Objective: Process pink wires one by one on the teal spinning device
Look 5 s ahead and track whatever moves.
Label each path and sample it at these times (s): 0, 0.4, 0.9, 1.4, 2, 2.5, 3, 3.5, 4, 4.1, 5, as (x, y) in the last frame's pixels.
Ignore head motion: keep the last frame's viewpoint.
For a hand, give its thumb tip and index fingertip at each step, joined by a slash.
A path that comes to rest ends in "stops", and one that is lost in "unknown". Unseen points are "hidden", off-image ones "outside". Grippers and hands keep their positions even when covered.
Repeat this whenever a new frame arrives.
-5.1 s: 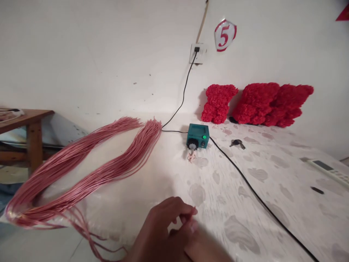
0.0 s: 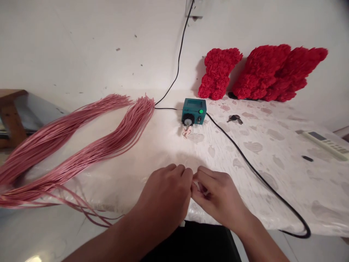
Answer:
pink wire: (193, 182) (174, 220) (174, 214) (193, 220) (192, 226) (197, 202) (182, 213) (193, 195) (193, 187) (195, 185) (184, 211)
left hand: (182, 180)/(185, 192) (183, 177)/(184, 187) (185, 178)/(189, 181) (192, 193)/(194, 196) (196, 200)/(195, 207) (190, 206)/(195, 209) (187, 199)/(194, 206) (185, 191)/(188, 206) (187, 190)/(186, 196) (186, 188)/(186, 194) (180, 187)/(184, 193)
right hand: (194, 182)/(202, 195) (195, 179)/(193, 186) (195, 177)/(193, 182) (198, 189)/(193, 190) (199, 197)/(196, 197) (204, 201)/(199, 206) (203, 197)/(201, 207) (198, 195)/(197, 202) (197, 189)/(197, 192) (197, 187)/(195, 190) (198, 192)/(199, 196)

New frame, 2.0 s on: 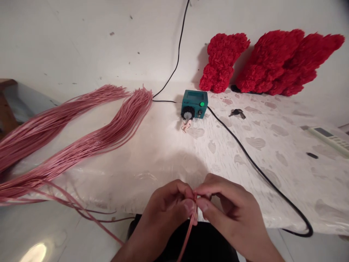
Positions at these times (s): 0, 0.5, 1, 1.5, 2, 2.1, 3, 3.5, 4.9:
pink wire: (189, 229) (195, 202) (178, 214) (191, 195) (191, 185) (193, 183) (181, 211) (179, 201) (174, 221)
left hand: (195, 201)/(193, 208) (188, 206)/(193, 210) (184, 198)/(192, 206) (183, 190)/(185, 206) (184, 188)/(184, 195) (183, 186)/(184, 194) (177, 184)/(182, 192) (179, 176)/(185, 182) (184, 189)/(179, 189)
right hand: (197, 197)/(194, 198) (202, 202)/(197, 207) (201, 196)/(199, 207) (197, 194)/(195, 201) (195, 188)/(195, 191) (195, 185)/(194, 188) (196, 190)/(197, 195) (195, 182)/(200, 188) (194, 192)/(201, 199)

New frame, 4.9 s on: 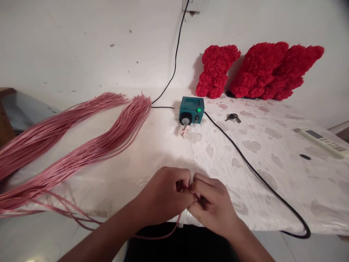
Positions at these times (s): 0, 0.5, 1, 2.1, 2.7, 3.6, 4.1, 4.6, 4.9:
pink wire: (176, 227) (176, 221) (177, 222) (186, 208) (172, 219) (203, 195) (204, 207) (200, 208) (200, 207)
left hand: (184, 194)/(179, 194) (187, 187)/(190, 189) (192, 194)/(187, 193) (181, 168)/(179, 179) (169, 160)/(169, 170) (199, 190)/(198, 204) (197, 206)/(197, 216) (195, 205)/(192, 220) (193, 206)/(192, 221)
right hand: (194, 197)/(201, 204) (196, 188)/(202, 199) (196, 192)/(200, 202) (218, 179)/(222, 184) (209, 177)/(200, 170) (208, 197)/(207, 193) (211, 209)/(211, 218) (206, 207)/(204, 212) (208, 207)/(206, 213)

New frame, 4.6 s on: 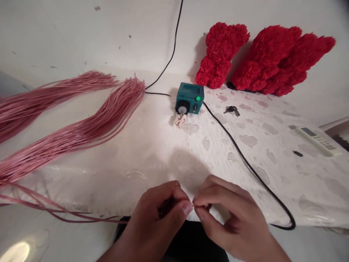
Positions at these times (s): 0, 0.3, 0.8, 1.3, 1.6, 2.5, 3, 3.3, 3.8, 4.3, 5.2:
left hand: (187, 202)/(183, 218) (185, 203)/(183, 219) (183, 200)/(182, 217) (183, 200)/(181, 220) (183, 200)/(181, 220) (181, 201)/(181, 218) (183, 203)/(182, 220) (186, 206)/(184, 225) (181, 205)/(183, 220) (180, 203)/(180, 218) (181, 208)/(182, 225)
right hand: (199, 205)/(197, 212) (201, 204)/(199, 213) (202, 203)/(203, 211) (200, 204)/(200, 210) (200, 206)/(199, 211) (198, 207)/(197, 212) (200, 209)/(197, 213) (199, 211)/(199, 219) (202, 210)/(209, 215) (199, 205)/(191, 204) (204, 210)/(208, 219)

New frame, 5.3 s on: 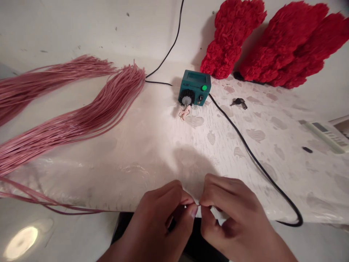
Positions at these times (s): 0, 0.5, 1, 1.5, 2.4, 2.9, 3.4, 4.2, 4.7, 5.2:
pink wire: (197, 205) (196, 204) (194, 198) (192, 197) (194, 207) (197, 210) (199, 210) (192, 196) (181, 184) (188, 185)
left hand: (185, 205)/(189, 222) (183, 203)/(184, 223) (182, 199)/(182, 217) (183, 195)/(183, 213) (191, 203)/(186, 220) (188, 207)/(188, 224) (185, 209)/(189, 227) (185, 195)/(185, 211) (185, 192)/(186, 209) (195, 188)/(187, 207)
right hand: (209, 208)/(216, 219) (208, 207)/(211, 215) (202, 199)/(198, 206) (200, 200)/(194, 205) (200, 208)/(197, 211) (205, 210)/(205, 216) (210, 210)/(217, 219) (199, 202)/(197, 207) (217, 189)/(213, 193) (215, 185)/(212, 192)

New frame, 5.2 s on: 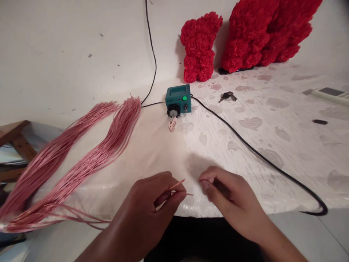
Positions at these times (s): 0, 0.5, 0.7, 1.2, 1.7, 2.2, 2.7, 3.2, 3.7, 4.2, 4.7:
pink wire: (174, 187) (172, 184) (176, 189) (177, 220) (172, 210) (173, 198) (175, 196) (174, 195) (182, 208) (178, 207) (177, 196)
small flat metal blade: hidden (217, 199) (209, 202) (207, 202) (207, 202) (206, 203) (205, 203) (203, 202) (206, 202) (212, 198) (203, 203)
left hand: (181, 189)/(175, 206) (176, 186)/(172, 204) (177, 189)/(176, 206) (175, 197)/(187, 195) (172, 196)/(172, 209) (173, 195)/(180, 200) (174, 195)/(179, 203) (174, 194)/(178, 202) (176, 199)/(185, 206) (172, 199)/(180, 206) (176, 195)/(180, 204)
right hand: (202, 183)/(202, 190) (201, 196)/(195, 195) (191, 202)/(187, 197) (189, 196)/(190, 204) (201, 178)/(200, 187) (199, 184)/(197, 193) (192, 201)/(188, 205) (191, 198)/(188, 205) (194, 200)/(202, 210) (199, 198)/(203, 205) (191, 198)/(189, 206)

